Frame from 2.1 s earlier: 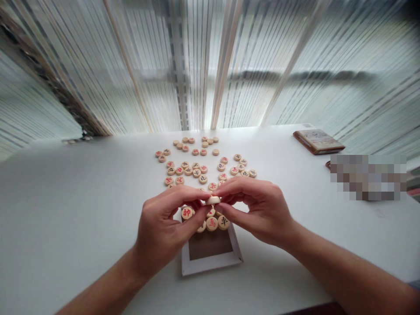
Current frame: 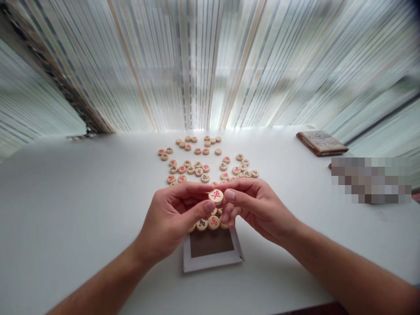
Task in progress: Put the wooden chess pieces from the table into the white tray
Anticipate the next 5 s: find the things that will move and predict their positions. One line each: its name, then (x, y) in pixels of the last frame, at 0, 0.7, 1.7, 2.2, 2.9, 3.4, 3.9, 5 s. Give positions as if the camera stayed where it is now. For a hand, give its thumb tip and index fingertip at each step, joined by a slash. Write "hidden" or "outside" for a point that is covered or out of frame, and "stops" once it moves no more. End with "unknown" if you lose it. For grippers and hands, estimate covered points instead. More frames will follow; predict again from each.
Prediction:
round wooden chess piece with red chariot character: (216, 196) (218, 198) (217, 201) (216, 198) (217, 197) (218, 201) (223, 209) (226, 213)
left hand: (225, 213)/(219, 191) (226, 215)/(222, 189) (222, 208)/(223, 190) (226, 214)/(224, 184) (222, 205)/(225, 189) (222, 209)/(227, 194) (222, 215)/(227, 204) (221, 218)/(232, 206)
right hand: (222, 198)/(211, 189) (221, 213)/(217, 194) (222, 205)/(219, 198) (217, 220)/(213, 192) (217, 202)/(222, 205) (214, 202)/(228, 215) (213, 228)/(227, 221) (215, 233)/(232, 227)

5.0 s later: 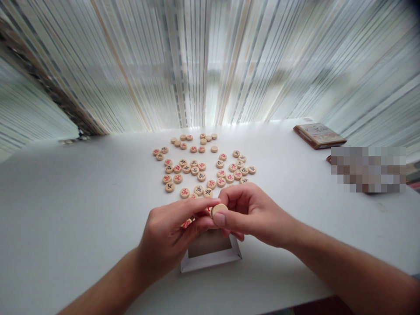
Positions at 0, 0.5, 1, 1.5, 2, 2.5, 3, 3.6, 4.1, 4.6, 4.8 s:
round wooden chess piece with red chariot character: (219, 212) (221, 214) (218, 213) (208, 203) (209, 205) (209, 201) (209, 203) (191, 245) (189, 244) (188, 242) (186, 242)
left hand: (215, 218)/(225, 205) (217, 221)/(225, 210) (215, 224)/(224, 205) (209, 201)/(211, 200) (214, 202)/(212, 197) (213, 192)/(218, 209) (208, 193)/(213, 204) (186, 181)/(194, 190) (186, 182)/(194, 192) (187, 181)/(193, 191) (186, 180)/(191, 188)
right hand: (206, 235)/(227, 226) (210, 247)/(230, 228) (212, 207)/(225, 227) (205, 225)/(207, 204) (205, 227)/(206, 200) (211, 203)/(205, 198) (209, 212)/(208, 204) (194, 250)/(194, 251) (192, 247)/(189, 250) (193, 247)/(190, 250) (190, 249)/(189, 251)

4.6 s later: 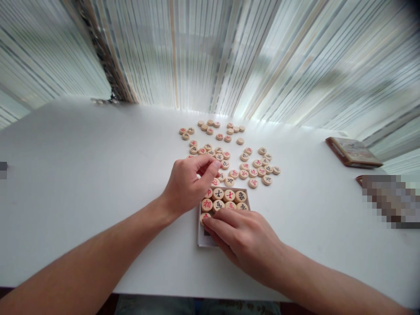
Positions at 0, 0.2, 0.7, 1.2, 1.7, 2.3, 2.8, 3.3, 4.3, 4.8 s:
round wooden chess piece with red chariot character: (228, 138) (228, 138) (228, 138) (228, 138) (228, 138) (229, 137) (245, 158) (235, 170) (237, 175) (239, 172)
left hand: (219, 162)/(221, 174) (218, 160)/(219, 170) (193, 138)/(196, 143) (193, 147)/(193, 146) (202, 155)/(203, 156) (203, 158)/(209, 160) (224, 172)/(228, 169) (235, 176)/(233, 166) (242, 174)/(242, 172) (250, 189)/(251, 159)
right hand: (211, 224)/(206, 227) (213, 225)/(208, 226) (267, 152)/(263, 161) (264, 153)/(261, 159) (240, 149)/(237, 145) (222, 140)/(224, 136) (238, 157)/(232, 167) (238, 168)/(232, 188) (235, 174)/(226, 179) (239, 173)/(227, 163)

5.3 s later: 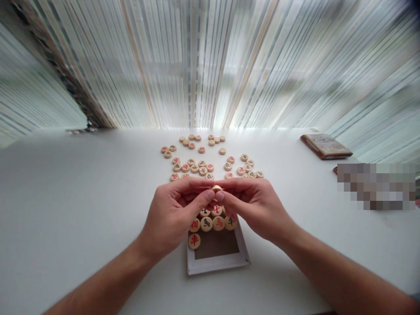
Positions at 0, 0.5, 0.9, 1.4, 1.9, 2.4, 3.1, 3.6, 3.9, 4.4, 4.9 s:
round wooden chess piece with red chariot character: (217, 191) (217, 192) (216, 194) (218, 191) (218, 190) (218, 189) (222, 193) (221, 191) (225, 194) (224, 194) (222, 192)
left hand: (221, 193)/(222, 183) (227, 204)/(223, 189) (222, 194)/(220, 186) (229, 206)/(222, 178) (228, 200)/(223, 179) (228, 199)/(226, 181) (221, 205)/(230, 190) (221, 201)/(227, 184) (222, 204)/(231, 188) stops
right hand: (209, 205)/(206, 184) (209, 203)/(208, 187) (213, 197)/(206, 186) (219, 189)/(209, 181) (214, 205)/(204, 181) (213, 203)/(203, 182) (212, 199)/(212, 204) (213, 205)/(203, 185) (211, 205)/(207, 194) (213, 209)/(205, 192) (213, 201)/(208, 199)

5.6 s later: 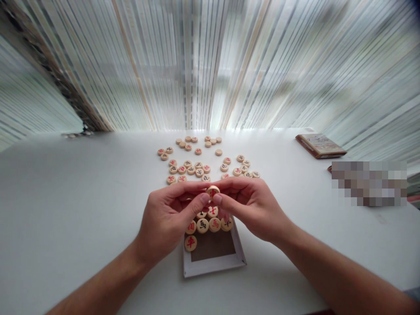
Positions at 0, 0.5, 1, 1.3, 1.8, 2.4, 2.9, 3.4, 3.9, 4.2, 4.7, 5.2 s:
round wooden chess piece with red chariot character: (213, 192) (212, 189) (212, 188) (210, 191) (213, 194) (215, 197) (214, 195) (209, 193) (209, 206) (198, 236) (191, 245) (191, 245)
left hand: (212, 195)/(215, 186) (213, 197)/(210, 185) (216, 201)/(212, 183) (217, 197)/(213, 189) (216, 203)/(218, 187) (217, 205)/(219, 190) (216, 204)/(217, 187) (208, 198)/(210, 190) (196, 188)/(200, 181) (192, 185)/(196, 180) (194, 186)/(200, 180) (194, 186)/(200, 182)
right hand: (206, 208)/(203, 192) (207, 204)/(207, 185) (211, 197)/(206, 182) (208, 202)/(202, 195) (207, 200)/(213, 208) (208, 205)/(212, 201) (210, 204)/(209, 196) (206, 206)/(205, 191) (205, 214)/(209, 210) (197, 243)/(205, 244) (191, 251)/(195, 256) (194, 249)/(197, 258)

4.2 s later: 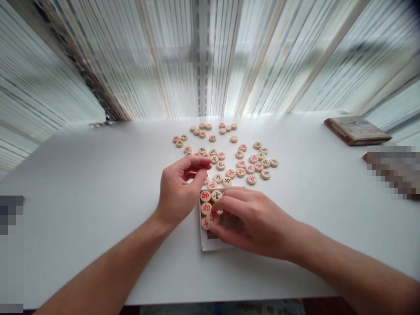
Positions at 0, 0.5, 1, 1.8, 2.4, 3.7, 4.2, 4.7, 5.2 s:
round wooden chess piece with red chariot character: (214, 216) (207, 224) stops
left hand: (208, 169)/(212, 164) (210, 170)/(215, 165) (210, 170)/(216, 166) (189, 149)/(196, 150) (196, 160)/(199, 158) (190, 156)/(194, 155) (191, 157)/(195, 158) (193, 159)/(196, 159) (197, 162)/(201, 162)
right hand: (213, 222)/(220, 223) (208, 228)/(211, 233) (211, 226)/(212, 235) (261, 142)/(260, 162) (257, 147)/(257, 157) (265, 142)/(262, 154) (269, 139)/(264, 147) (258, 145)/(254, 147) (246, 154)/(239, 152)

